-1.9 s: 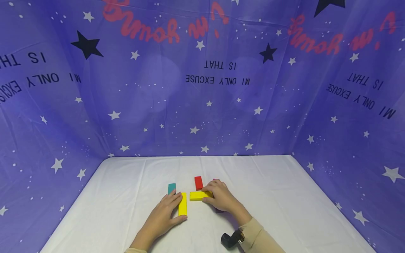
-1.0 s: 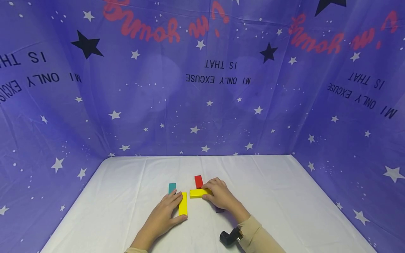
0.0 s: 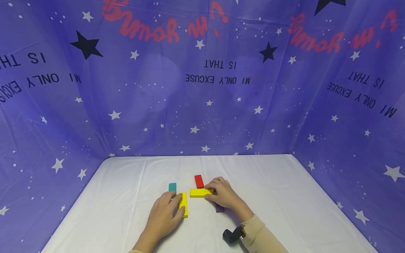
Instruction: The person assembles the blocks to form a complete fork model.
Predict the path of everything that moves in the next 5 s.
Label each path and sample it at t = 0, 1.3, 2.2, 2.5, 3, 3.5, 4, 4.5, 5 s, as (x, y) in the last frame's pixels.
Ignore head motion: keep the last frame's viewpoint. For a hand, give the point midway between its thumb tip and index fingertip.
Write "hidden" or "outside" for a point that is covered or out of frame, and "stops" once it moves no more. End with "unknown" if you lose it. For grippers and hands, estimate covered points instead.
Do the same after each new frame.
yellow rectangular block: (184, 204) (184, 203) (184, 203) (186, 203) (197, 209) (202, 210) stops
left hand: (182, 203) (184, 204) (182, 203) (184, 204) (197, 208) (201, 209) stops

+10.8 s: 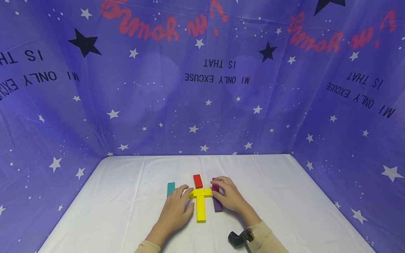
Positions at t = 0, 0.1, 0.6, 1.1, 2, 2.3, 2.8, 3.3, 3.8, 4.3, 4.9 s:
dark purple block: (218, 204) (218, 204) (218, 204) (218, 204) (218, 204) (218, 204) (218, 203) (219, 205) (212, 216) (207, 226) (205, 231)
right hand: (210, 188) (211, 190) (213, 196) (215, 198) (215, 200) (215, 200) (215, 204) (216, 207) (210, 218) (205, 228) (202, 232)

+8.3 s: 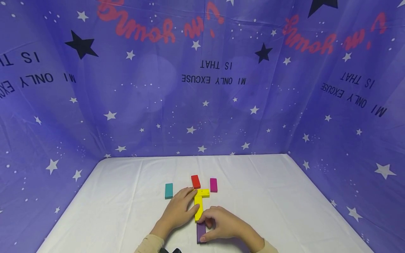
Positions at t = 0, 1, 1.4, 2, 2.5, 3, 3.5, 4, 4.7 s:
right hand: (199, 234) (199, 231) (199, 231) (199, 231) (204, 224) (210, 211) (215, 195) (213, 185) (211, 184)

